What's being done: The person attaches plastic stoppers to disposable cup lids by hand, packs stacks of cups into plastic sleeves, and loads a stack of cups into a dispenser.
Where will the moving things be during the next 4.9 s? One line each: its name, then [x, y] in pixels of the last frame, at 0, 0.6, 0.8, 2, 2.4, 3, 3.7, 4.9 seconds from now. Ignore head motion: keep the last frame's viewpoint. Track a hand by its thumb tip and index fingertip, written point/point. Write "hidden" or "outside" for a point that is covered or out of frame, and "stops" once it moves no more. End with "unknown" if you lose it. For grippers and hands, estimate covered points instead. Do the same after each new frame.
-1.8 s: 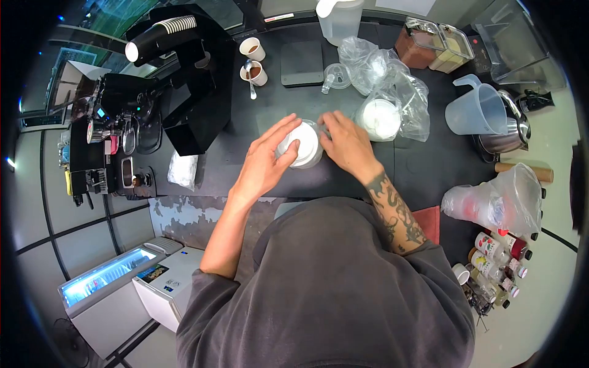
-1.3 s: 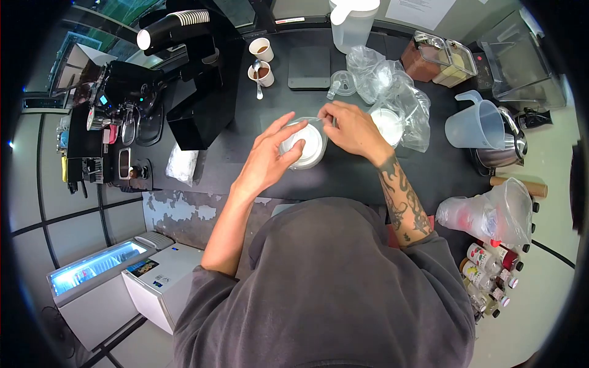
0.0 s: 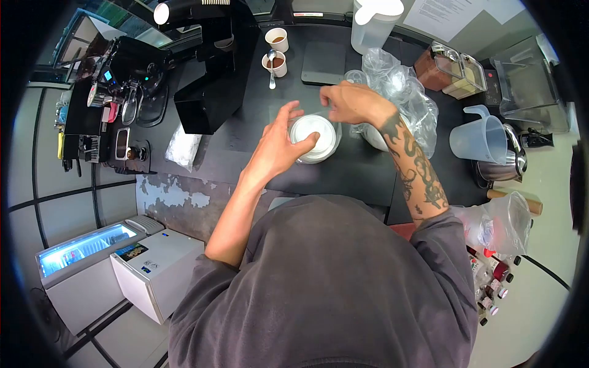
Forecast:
stack of white lids in plastic sleeve: [313, 137] [312, 135] [311, 134] [314, 138] [313, 138] [310, 141] [245, 128] [174, 85]
left hand: [316, 137]/[295, 102] [316, 134]/[302, 111] [311, 129]/[296, 111] [316, 174]/[318, 168] [287, 169]/[293, 156] [298, 135]/[274, 120] [232, 145]/[231, 114] [159, 99]/[173, 80]
right hand: [331, 114]/[327, 102] [339, 128]/[330, 114] [337, 132]/[324, 119] [341, 145]/[329, 133] [341, 149]/[329, 137] [338, 141]/[340, 117] [255, 136]/[269, 107] [172, 93]/[198, 69]

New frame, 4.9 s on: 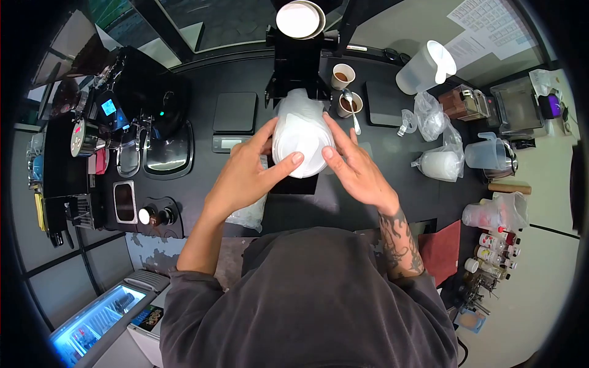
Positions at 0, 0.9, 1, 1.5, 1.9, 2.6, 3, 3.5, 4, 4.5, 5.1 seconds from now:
stack of white lids in plastic sleeve: [301, 136] [295, 115] [294, 113] [294, 113] [296, 112] [295, 113] [298, 113] stops
left hand: [302, 159]/[277, 125] [294, 123]/[284, 113] [292, 119]/[280, 111] [290, 119]/[278, 108] [282, 115]/[269, 107] [272, 109]/[270, 113] [271, 110]/[265, 116] [279, 209]/[301, 184] [397, 190]/[409, 172] [438, 223]/[443, 217] [452, 240]/[448, 202]
right hand: [322, 152]/[329, 118] [310, 117]/[311, 110] [305, 114]/[312, 115] [310, 115]/[312, 106] [310, 116]/[317, 109] [320, 118]/[322, 116] [327, 119]/[327, 119] [368, 151]/[365, 130] [381, 205]/[402, 170] [523, 217]/[524, 214] [554, 217]/[546, 218]

